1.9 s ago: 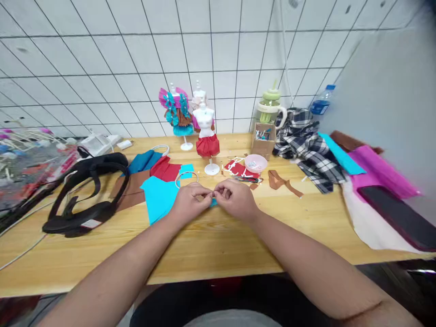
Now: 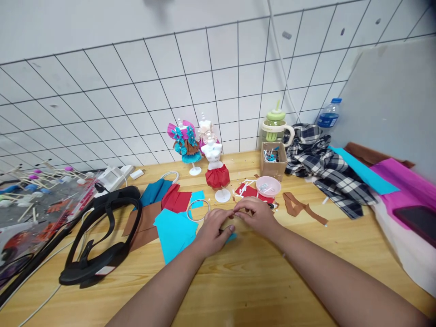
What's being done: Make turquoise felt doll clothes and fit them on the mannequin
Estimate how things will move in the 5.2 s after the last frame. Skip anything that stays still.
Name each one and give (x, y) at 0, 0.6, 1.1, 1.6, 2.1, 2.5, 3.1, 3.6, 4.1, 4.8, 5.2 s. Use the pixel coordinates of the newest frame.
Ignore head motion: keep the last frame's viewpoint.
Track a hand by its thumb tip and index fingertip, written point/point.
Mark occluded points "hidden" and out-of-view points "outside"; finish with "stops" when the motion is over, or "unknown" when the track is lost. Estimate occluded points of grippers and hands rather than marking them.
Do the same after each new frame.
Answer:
small pleated turquoise and brown piece: (232, 237) (234, 237) (230, 238) (227, 235) (227, 228) (224, 225) (224, 232) stops
left hand: (233, 228)/(236, 215) (237, 231)/(239, 217) (228, 223)/(230, 209) (226, 241)/(227, 234) (230, 232)/(225, 224) (227, 227)/(225, 225) (232, 234)/(230, 229) (229, 228)/(225, 230) (230, 228)/(227, 232) (231, 231)/(229, 233) (230, 232)/(228, 233)
right hand: (236, 212)/(234, 212) (242, 218)/(238, 220) (240, 213)/(239, 215) (237, 218)/(232, 210) (232, 230)/(232, 206) (233, 230)/(232, 211) (233, 231)/(235, 203) (236, 223)/(236, 216) (234, 231)/(229, 232) stops

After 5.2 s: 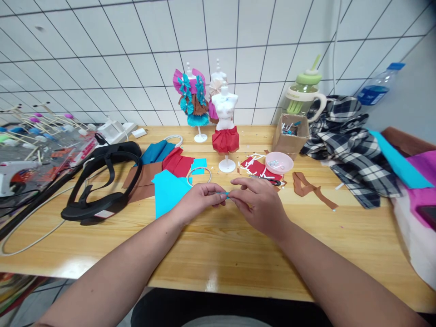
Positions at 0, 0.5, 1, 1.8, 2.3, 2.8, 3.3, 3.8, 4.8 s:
right hand: (235, 197)/(229, 198) (236, 187)/(232, 193) (231, 201)/(230, 195) (233, 200)/(233, 186) (234, 199)/(233, 193) (235, 196)/(236, 193) (238, 192)/(235, 185) (233, 193)/(234, 186) (235, 196)/(234, 193)

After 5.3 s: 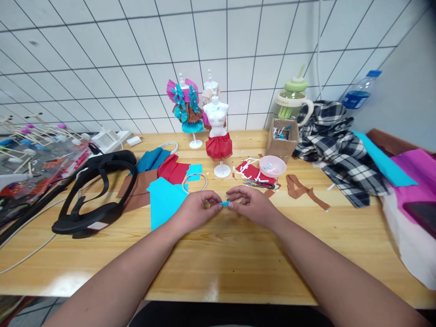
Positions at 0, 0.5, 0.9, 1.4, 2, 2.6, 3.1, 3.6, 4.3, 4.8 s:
thin white tape roll: (195, 183) (196, 181) (206, 175) (230, 198) (221, 194) (217, 194) (216, 193) (217, 193) (194, 182) (194, 183)
left hand: (224, 206)/(223, 205) (198, 194)/(195, 192) (209, 189)/(207, 191) (224, 216)/(233, 219) (220, 213)/(229, 207) (221, 212)/(228, 204) (222, 210)/(229, 201) (219, 204)/(219, 209) (212, 187)/(217, 191) (225, 205)/(227, 208)
right hand: (229, 206)/(227, 197) (238, 200)/(235, 202) (238, 196)/(232, 175) (237, 191)/(228, 183) (239, 200)/(234, 174) (228, 203)/(228, 198) (231, 200)/(228, 194) (230, 200)/(228, 204) (234, 197)/(233, 200) (231, 201)/(232, 204)

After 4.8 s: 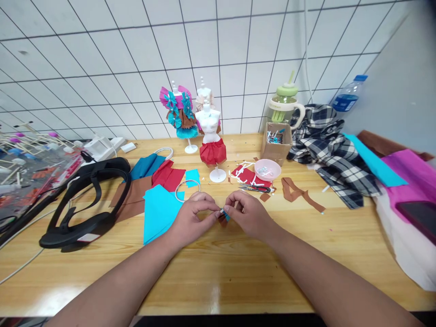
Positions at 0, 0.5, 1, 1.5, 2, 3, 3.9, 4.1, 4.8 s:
left hand: (220, 212)/(222, 215) (218, 206)/(224, 207) (220, 212)/(222, 211) (220, 211)/(222, 211) (224, 215)/(226, 216) (215, 209)/(218, 215) (216, 208)/(219, 214) (220, 209)/(223, 212) (212, 208)/(219, 213)
right hand: (226, 208)/(227, 210) (228, 204)/(225, 204) (225, 210)/(222, 210) (227, 209)/(223, 211) (232, 201)/(229, 201) (221, 211)/(217, 210) (223, 210)/(218, 208) (224, 208)/(220, 208) (222, 213)/(215, 210)

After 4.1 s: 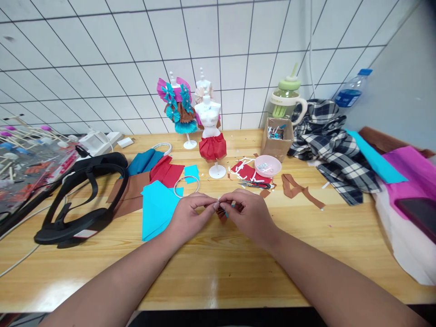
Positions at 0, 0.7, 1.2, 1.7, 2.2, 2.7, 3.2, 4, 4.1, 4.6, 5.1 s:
small pleated turquoise and brown piece: (223, 211) (225, 212) (225, 212) (224, 211) (226, 212) (224, 214) (223, 212) (221, 208) (220, 208) (218, 211) (218, 202)
left hand: (219, 205)/(222, 208) (211, 204)/(218, 209) (217, 208)/(222, 214) (220, 210)/(227, 214) (220, 210)/(228, 209) (220, 210)/(227, 211) (220, 209)/(228, 208) (220, 208)/(218, 208) (221, 208)/(218, 209) (224, 213)/(223, 211) (217, 203)/(217, 205)
right hand: (224, 205)/(220, 204) (222, 209)/(214, 206) (224, 208)/(222, 209) (229, 202)/(230, 204) (248, 183)/(242, 171) (225, 205)/(222, 206) (227, 204)/(229, 207) (226, 211)/(230, 172) (227, 208)/(231, 172) (228, 210)/(230, 173) (225, 204)/(225, 204)

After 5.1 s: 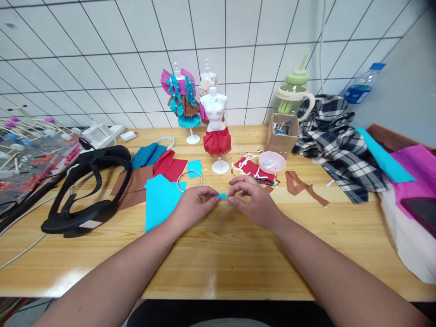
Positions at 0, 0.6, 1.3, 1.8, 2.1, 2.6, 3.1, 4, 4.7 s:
small pleated turquoise and brown piece: (222, 196) (222, 197) (223, 196) (223, 198) (221, 202) (224, 212) stops
thin white tape roll: (190, 181) (190, 181) (190, 181) (190, 181) (190, 181) (190, 181) (192, 182) (192, 176) (217, 191)
large turquoise felt sheet: (163, 198) (163, 198) (163, 198) (163, 198) (163, 198) (163, 198) (169, 201) (173, 208) (168, 198)
left hand: (220, 197)/(220, 199) (224, 200)/(224, 200) (224, 199)/(224, 200) (225, 200)/(225, 197) (216, 187)/(226, 193) (217, 196)/(218, 186) (188, 190)/(188, 190) (201, 186)/(202, 173) (221, 208)/(226, 196)
right hand: (229, 199)/(229, 199) (227, 199)/(227, 198) (227, 199)/(234, 189) (231, 198)/(229, 197) (233, 194)/(231, 193) (239, 194)/(232, 178) (238, 194)/(230, 187) (239, 195)/(229, 186) (225, 202)/(227, 188)

